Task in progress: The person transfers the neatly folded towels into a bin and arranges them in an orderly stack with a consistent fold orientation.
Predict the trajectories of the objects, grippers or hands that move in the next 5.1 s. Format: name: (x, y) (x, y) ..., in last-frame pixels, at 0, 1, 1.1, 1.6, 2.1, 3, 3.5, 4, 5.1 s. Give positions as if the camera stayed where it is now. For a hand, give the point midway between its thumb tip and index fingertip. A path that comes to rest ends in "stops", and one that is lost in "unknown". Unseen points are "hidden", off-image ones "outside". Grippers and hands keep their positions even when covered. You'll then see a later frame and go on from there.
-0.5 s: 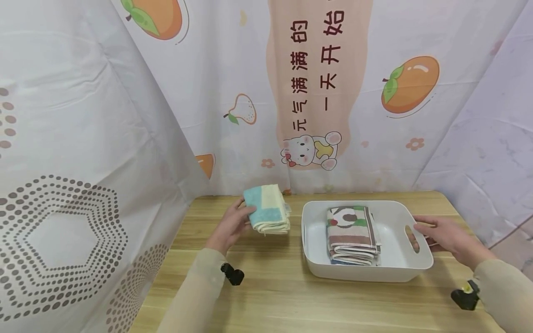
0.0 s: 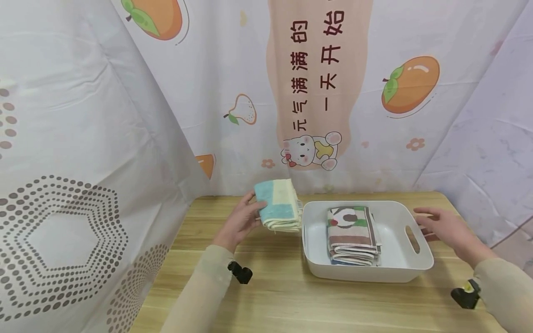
folded blue and cream towel: (278, 205) (305, 207) (309, 208) (326, 211) (338, 213) (340, 214) (341, 213) (345, 214) (354, 227)
left hand: (263, 196) (290, 196) (294, 197) (311, 199) (320, 200) (320, 202) (318, 197) (328, 206) (340, 220)
right hand: (417, 215) (414, 207) (410, 206) (392, 203) (374, 199) (367, 199) (358, 207) (362, 207) (362, 224)

